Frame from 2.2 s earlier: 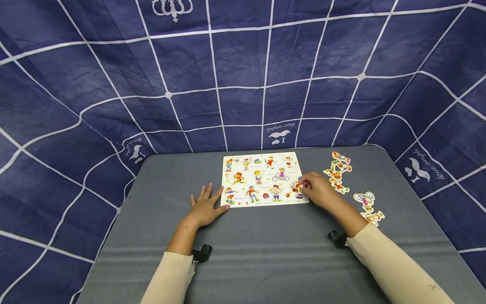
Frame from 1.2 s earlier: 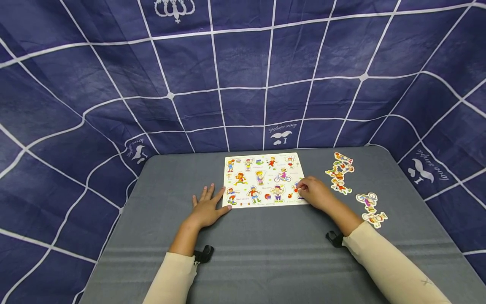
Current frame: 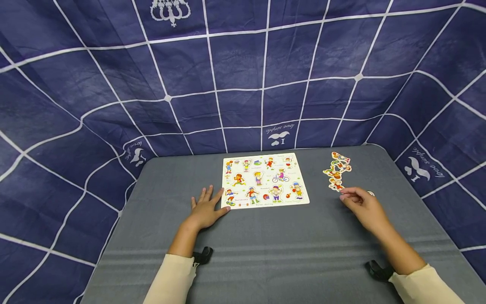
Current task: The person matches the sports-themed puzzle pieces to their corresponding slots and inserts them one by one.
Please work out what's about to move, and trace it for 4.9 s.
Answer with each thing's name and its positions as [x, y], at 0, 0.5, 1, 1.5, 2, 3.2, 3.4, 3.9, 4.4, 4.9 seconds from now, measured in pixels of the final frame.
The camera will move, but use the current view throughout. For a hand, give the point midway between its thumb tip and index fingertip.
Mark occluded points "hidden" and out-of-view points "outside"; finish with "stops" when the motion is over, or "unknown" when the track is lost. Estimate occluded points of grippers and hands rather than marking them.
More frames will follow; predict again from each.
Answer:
racket player puzzle piece: [372, 218] [372, 218] [372, 218] [372, 218] [371, 217] [319, 179] [312, 173] [297, 159] [289, 159] [288, 160]
right hand: [342, 196] [369, 209] [378, 221] [376, 221] [376, 221] [320, 185] [311, 177] [294, 162] [288, 160] [288, 163]

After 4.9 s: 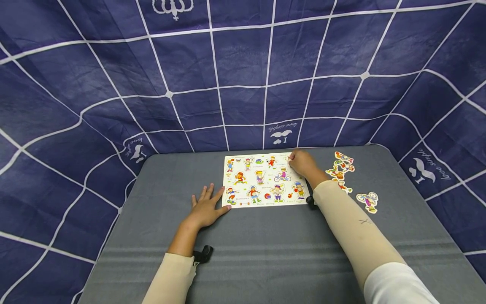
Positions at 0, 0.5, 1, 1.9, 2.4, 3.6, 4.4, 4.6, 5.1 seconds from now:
cyclist puzzle piece: [368, 201] [368, 201] [368, 201] [368, 201] [368, 201] [367, 200] [336, 186] [325, 181] [303, 174]
right hand: [290, 162] [291, 159] [303, 155] [348, 175] [371, 192] [369, 201] [337, 187] [327, 182] [303, 173]

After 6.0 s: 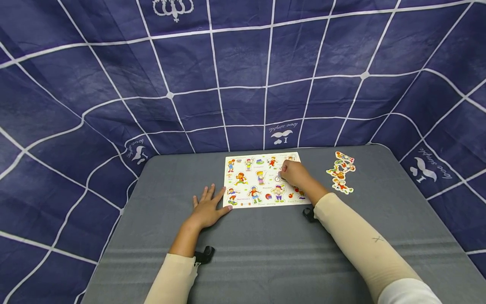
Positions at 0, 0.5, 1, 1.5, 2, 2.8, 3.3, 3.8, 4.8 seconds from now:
soccer player puzzle piece: [342, 187] [342, 187] [342, 187] [342, 187] [342, 187] [342, 187] [341, 185] [339, 183] [302, 168]
right hand: [281, 175] [281, 176] [291, 170] [318, 166] [340, 177] [342, 185] [342, 185] [340, 184] [302, 167]

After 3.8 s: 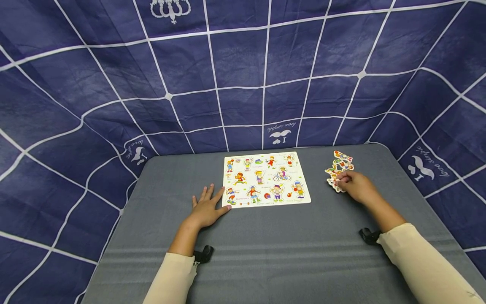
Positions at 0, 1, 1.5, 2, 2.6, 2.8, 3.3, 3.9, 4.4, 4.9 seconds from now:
soccer player puzzle piece: [336, 182] [299, 167] [280, 162] [271, 159] stops
right hand: [338, 183] [300, 166] [280, 159] [272, 158] [271, 160] [271, 162] [274, 157] [294, 150] [318, 156] [333, 164]

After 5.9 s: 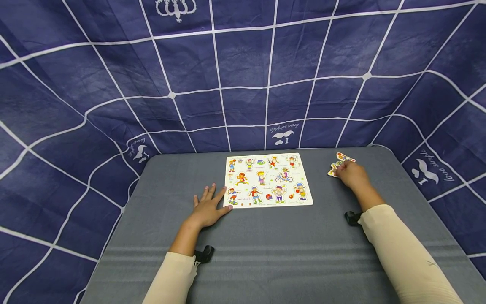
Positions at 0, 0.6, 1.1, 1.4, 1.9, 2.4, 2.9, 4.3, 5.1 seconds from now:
running child puzzle piece: [336, 171] [321, 167] [298, 164] [281, 169] [252, 174] [242, 178] stops
right hand: [340, 173] [323, 167] [298, 164] [279, 167] [250, 173] [239, 178] [238, 180] [280, 167] [333, 164]

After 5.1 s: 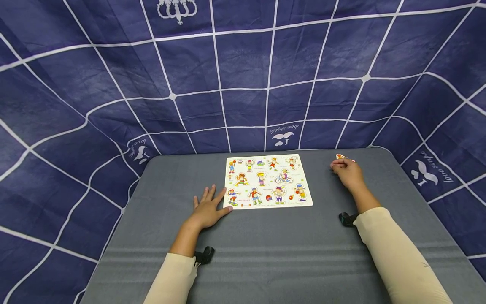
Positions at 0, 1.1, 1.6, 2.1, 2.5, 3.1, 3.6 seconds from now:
skateboarder puzzle piece: hidden [343, 167] [342, 171] [328, 171] [306, 171] [267, 180] [245, 187]
right hand: [333, 165] [351, 169] [347, 172] [330, 171] [307, 170] [265, 178] [241, 186]

